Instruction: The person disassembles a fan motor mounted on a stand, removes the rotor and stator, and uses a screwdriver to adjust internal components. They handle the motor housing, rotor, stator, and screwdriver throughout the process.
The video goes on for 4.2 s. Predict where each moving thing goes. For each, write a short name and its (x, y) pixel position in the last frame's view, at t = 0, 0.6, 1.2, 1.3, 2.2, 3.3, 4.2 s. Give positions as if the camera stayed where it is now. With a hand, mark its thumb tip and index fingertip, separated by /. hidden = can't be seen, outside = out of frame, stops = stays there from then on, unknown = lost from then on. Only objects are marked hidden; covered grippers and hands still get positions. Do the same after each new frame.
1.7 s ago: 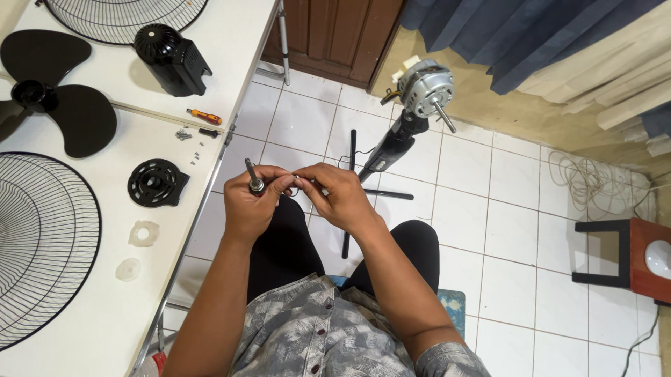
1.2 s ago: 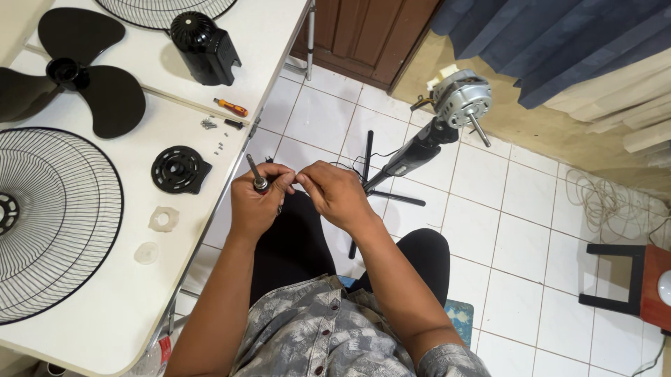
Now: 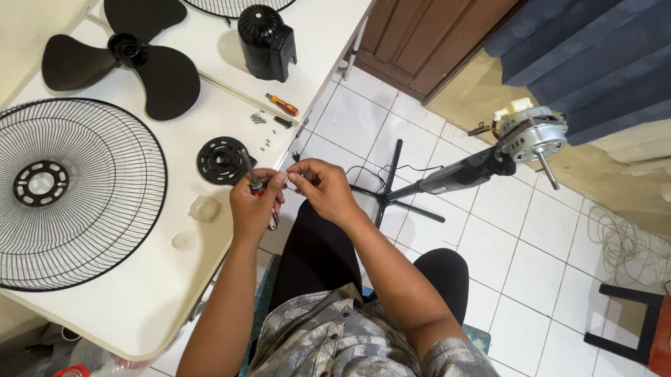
red-handled screwdriver: (258, 188) (235, 181) (224, 181) (227, 179) (355, 180) (533, 227) (549, 173)
rear motor housing with cream gearbox: (519, 121) (519, 121) (519, 121) (519, 121) (519, 121) (519, 130) (487, 150)
stator with copper windings: (529, 129) (529, 129) (529, 129) (529, 129) (529, 129) (527, 137) (509, 157)
front motor housing with rotor shaft: (537, 140) (537, 140) (537, 140) (537, 140) (537, 140) (525, 152) (524, 164)
small metal screw: (287, 176) (267, 161) hidden hidden hidden hidden hidden
left hand: (282, 175)/(278, 175) (256, 167)/(255, 162) (240, 164)/(243, 162) (243, 163)/(247, 160) (356, 154)/(372, 153) (540, 139)/(544, 121) (523, 155)/(511, 129)
right hand: (289, 176)/(289, 172) (272, 163)/(271, 158) (264, 130)/(268, 129) (267, 130)/(270, 125) (355, 195)/(369, 173) (529, 233)/(526, 225) (534, 174)/(561, 161)

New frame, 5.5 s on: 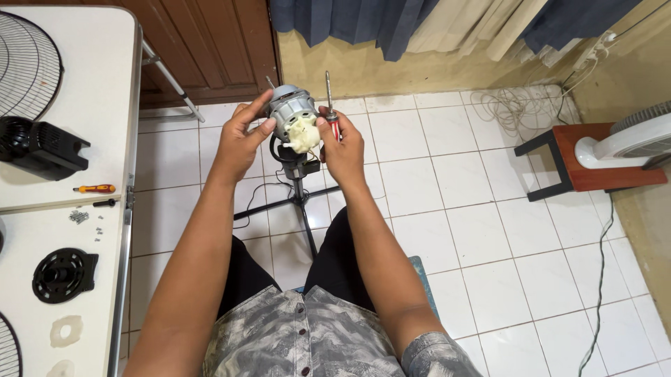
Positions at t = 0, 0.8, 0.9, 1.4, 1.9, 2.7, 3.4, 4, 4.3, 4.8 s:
red-handled screwdriver: (332, 118) (338, 113) (332, 116) (321, 129) (317, 129) (312, 109) (313, 109) (313, 110) (312, 113) (308, 115)
rear motor housing with cream gearbox: (298, 123) (300, 116) (295, 117) (279, 121) (264, 116) (265, 116) (263, 122) (262, 124) (258, 122) (251, 128)
stator with copper windings: (290, 106) (292, 101) (290, 102) (281, 104) (274, 103) (276, 104) (274, 110) (272, 111) (269, 112) (264, 117)
left hand: (274, 124)/(271, 95) (271, 108)/(269, 87) (268, 106)/(266, 87) (274, 134)/(257, 100) (282, 135)/(251, 90) (291, 134)/(254, 86) (285, 138)/(252, 98) (289, 137)/(255, 97) (284, 137)/(254, 98) (275, 142)/(251, 106)
right hand: (320, 119)/(319, 110) (318, 115)/(316, 102) (312, 118)/(311, 107) (305, 133)/(304, 117) (305, 147)/(297, 122) (295, 115)/(298, 94) (298, 111)/(300, 97) (298, 112)/(300, 96) (298, 115)/(300, 102) (291, 119)/(297, 105)

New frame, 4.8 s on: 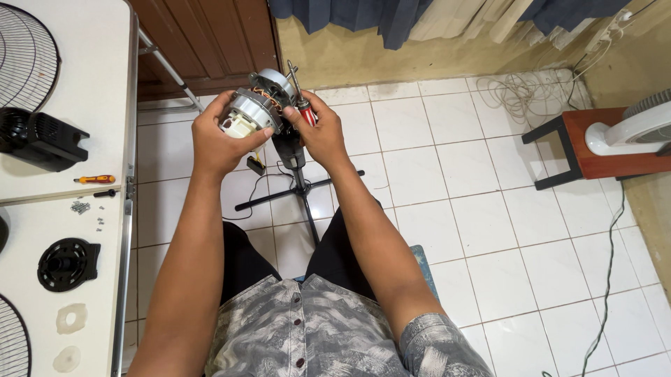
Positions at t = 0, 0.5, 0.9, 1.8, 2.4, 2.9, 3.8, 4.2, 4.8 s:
red-handled screwdriver: (303, 105) (306, 104) (306, 104) (311, 100) (318, 78) (322, 75) (319, 103) (312, 99) (307, 145)
rear motor housing with cream gearbox: (244, 118) (240, 121) (237, 123) (224, 126) (215, 127) (212, 138) (233, 166) (235, 167) (240, 166)
stator with copper windings: (257, 107) (254, 112) (252, 113) (243, 118) (238, 121) (231, 129) (238, 147) (240, 149) (246, 149)
left hand: (269, 132)/(244, 96) (263, 137)/(242, 100) (262, 137)/(245, 102) (243, 142)/(232, 101) (230, 142)/(226, 101) (221, 151)/(218, 110) (234, 178)/(224, 132) (236, 179)/(227, 133) (243, 182)/(231, 131)
right hand: (286, 109)/(291, 94) (290, 107)/(295, 95) (290, 107)/(296, 94) (290, 106)/(295, 94) (297, 77)/(297, 88) (302, 72)/(304, 83) (292, 102)/(299, 94) (288, 98)/(292, 94) (281, 146)/(288, 140)

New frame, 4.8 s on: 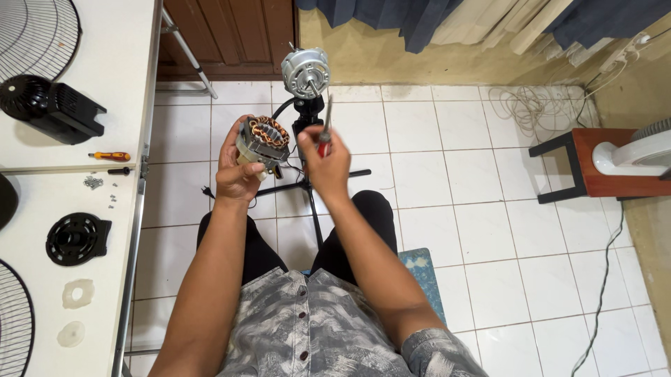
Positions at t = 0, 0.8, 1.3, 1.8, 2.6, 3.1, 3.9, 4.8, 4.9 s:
red-handled screwdriver: (325, 138) (317, 151) (311, 141) (306, 121) (311, 134) (287, 130) (285, 148) (289, 144) (289, 144)
rear motor housing with cream gearbox: (258, 153) (271, 153) (269, 152) (269, 137) (276, 147) (261, 150) (246, 135) (253, 141) (251, 139)
stator with copper windings: (265, 137) (279, 136) (270, 129) (267, 111) (268, 125) (244, 135) (222, 127) (230, 136) (227, 134)
left hand: (260, 169)/(251, 117) (283, 167)/(261, 119) (257, 152)/(261, 118) (240, 113)/(246, 112) (248, 129)/(243, 115) (241, 139)/(245, 122) (198, 126)/(232, 117) (214, 127)/(242, 122) (212, 124)/(241, 119)
right hand: (300, 137)/(307, 132) (290, 153)/(292, 138) (295, 137)/(288, 141) (295, 110)/(292, 136) (292, 131)/(289, 125) (262, 135)/(267, 122) (254, 158)/(269, 125) stops

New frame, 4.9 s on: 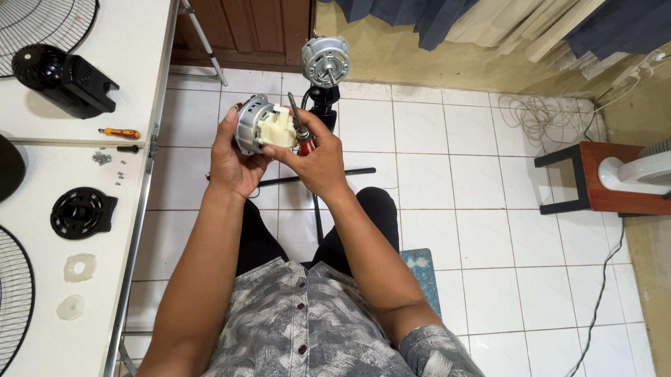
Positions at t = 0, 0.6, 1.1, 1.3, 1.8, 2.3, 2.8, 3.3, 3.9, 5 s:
red-handled screwdriver: (303, 135) (303, 134) (304, 138) (295, 143) (316, 150) (342, 156) (351, 158) (359, 158) (360, 162) (368, 153)
rear motor housing with cream gearbox: (265, 128) (250, 115) (256, 122) (263, 125) (287, 131) (309, 143) (320, 142) (330, 141) (332, 150) (340, 134)
stator with copper windings: (241, 120) (229, 110) (234, 115) (243, 115) (245, 124) (235, 126) (248, 145) (265, 164) (295, 145) (295, 133)
left hand: (228, 109)/(255, 107) (207, 88)/(249, 93) (220, 98)/(246, 99) (226, 100)/(258, 105) (219, 99)/(252, 109) (210, 108)/(237, 111) (248, 138)/(252, 123) (278, 170)/(273, 152) (302, 156)/(295, 137) (307, 105)/(297, 75)
right hand: (270, 149)/(286, 113) (286, 144)/(288, 107) (287, 153)/(289, 102) (273, 160)/(276, 100) (292, 148)/(298, 107) (315, 157)/(318, 128) (328, 155)/(328, 136) (335, 152)/(338, 135) (334, 159)/(341, 143) (341, 146)/(348, 131)

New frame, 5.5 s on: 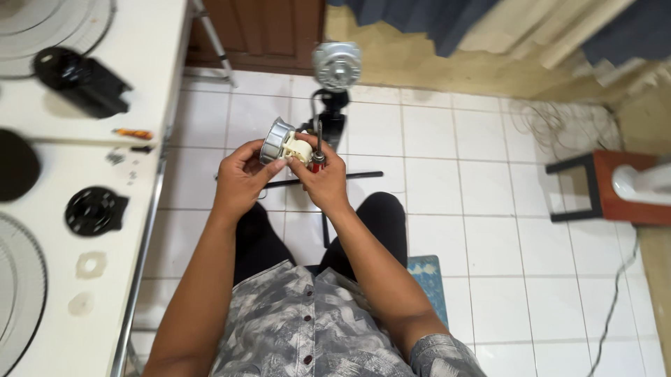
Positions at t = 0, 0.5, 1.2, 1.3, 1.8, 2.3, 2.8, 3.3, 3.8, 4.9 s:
red-handled screwdriver: (318, 158) (189, 165) (93, 243) (92, 244) (95, 239) (97, 233) (98, 230) (96, 231) (91, 230) (80, 244)
rear motor housing with cream gearbox: (284, 145) (132, 193) outside (3, 272) (22, 257) (21, 251) (23, 252) (57, 249) stops
left hand: (282, 162)/(277, 143) (149, 202)/(142, 195) (58, 274)/(34, 270) (69, 274)/(48, 269) (80, 260)/(71, 250) (80, 257)/(58, 246) (47, 250)/(28, 245) (58, 255)/(58, 251) (60, 259)/(56, 257) (187, 198)/(183, 180)
right hand: (289, 159)/(294, 137) (186, 182)/(197, 159) (130, 244)/(113, 235) (128, 243)/(110, 234) (135, 238)/(118, 228) (138, 235)/(124, 220) (137, 234)/(126, 218) (135, 233)/(124, 218) (129, 233)/(119, 216) (310, 153)/(320, 132)

